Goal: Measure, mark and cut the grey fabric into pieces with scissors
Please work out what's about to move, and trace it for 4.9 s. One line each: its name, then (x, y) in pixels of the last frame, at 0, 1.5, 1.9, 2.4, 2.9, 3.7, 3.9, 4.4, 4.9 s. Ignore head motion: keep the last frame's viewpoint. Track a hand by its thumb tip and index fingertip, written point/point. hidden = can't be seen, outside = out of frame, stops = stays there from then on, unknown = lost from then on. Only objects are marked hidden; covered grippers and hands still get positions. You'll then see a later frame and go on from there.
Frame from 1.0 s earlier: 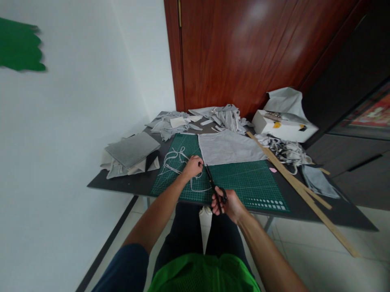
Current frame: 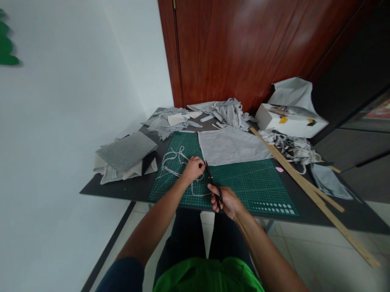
black scissors: (212, 181) (211, 179) (209, 176) (208, 174) (206, 171) (205, 176) (203, 178) (206, 174) (207, 173)
left hand: (203, 165)/(204, 167) (203, 166)/(205, 169) (203, 167)/(204, 169) (201, 167)/(204, 170) (199, 167)/(202, 169) (206, 166)/(202, 164) (204, 169)/(203, 164) (199, 162)/(199, 164) (198, 160)/(198, 163)
right hand: (207, 184)/(212, 196) (207, 185)/(211, 193) (207, 184)/(209, 189) (206, 182)/(207, 187) (204, 177)/(205, 182) (198, 181)/(201, 186) (199, 186)/(201, 186) (207, 182)/(207, 183) (208, 176)/(206, 182)

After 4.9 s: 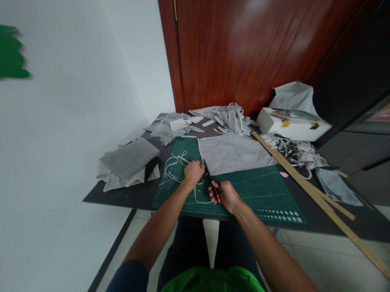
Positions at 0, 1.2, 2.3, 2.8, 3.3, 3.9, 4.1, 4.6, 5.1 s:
black scissors: (210, 179) (208, 171) (207, 168) (206, 168) (206, 165) (205, 163) (205, 162) (206, 164) (230, 165)
thin grey fabric strip: hidden (195, 181) (195, 181) (195, 181) (195, 181) (195, 180) (195, 180) (195, 181) (196, 165)
left hand: (201, 165)/(201, 168) (202, 162)/(203, 166) (201, 163)/(203, 167) (201, 163)/(203, 168) (202, 163)/(203, 169) (201, 163)/(203, 169) (201, 164)/(203, 169) (202, 164)/(202, 168) (223, 164)/(221, 157)
right hand: (212, 182)/(210, 189) (210, 172)/(208, 181) (207, 171)/(207, 179) (206, 172)/(207, 178) (206, 169)/(207, 174) (206, 168)/(206, 173) (205, 166)/(206, 171) (207, 168)/(208, 173) (222, 168)/(225, 173)

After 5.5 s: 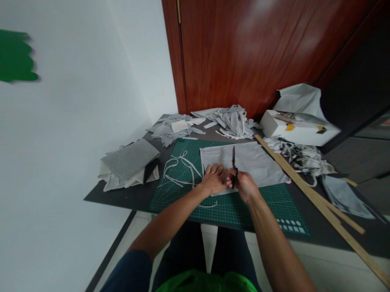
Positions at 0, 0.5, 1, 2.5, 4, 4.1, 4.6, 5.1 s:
black scissors: (234, 166) (220, 172) (208, 180) (205, 171) (203, 166) (203, 166) (203, 165) (210, 167)
thin grey fabric strip: (196, 170) (203, 178) (202, 178) (200, 172) (198, 168) (198, 168) (198, 167) (187, 159)
left hand: (229, 184)/(229, 172) (202, 163)/(204, 159) (199, 165)/(200, 167) (199, 167)/(200, 169) (198, 168)/(200, 170) (198, 168)/(200, 170) (199, 169)/(199, 171) (183, 161)/(185, 160)
right hand: (227, 169)/(230, 175) (220, 174)/(219, 181) (212, 183)/(209, 193) (205, 174)/(205, 181) (203, 171)/(203, 175) (203, 171)/(204, 175) (203, 170)/(202, 173) (209, 172)/(209, 176)

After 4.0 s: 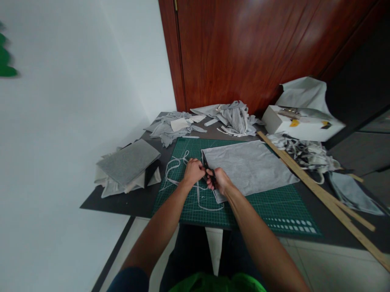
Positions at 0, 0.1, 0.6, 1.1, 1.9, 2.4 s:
black scissors: (207, 166) (207, 166) (206, 165) (214, 167) (235, 168) (246, 162)
grey fabric sheet: (249, 168) (249, 168) (249, 167) (251, 168) (237, 165) (236, 166)
thin grey fabric strip: (202, 169) (202, 169) (201, 168) (189, 159) (187, 156) (187, 156)
left hand: (201, 169)/(203, 170) (201, 169)/(203, 170) (203, 170)/(203, 171) (185, 161)/(187, 160) (200, 165)/(208, 158) (203, 168)/(203, 158)
right hand: (208, 172)/(208, 176) (208, 172)/(208, 176) (207, 170)/(206, 173) (214, 172)/(214, 177) (232, 173)/(231, 178) (243, 176)/(245, 177)

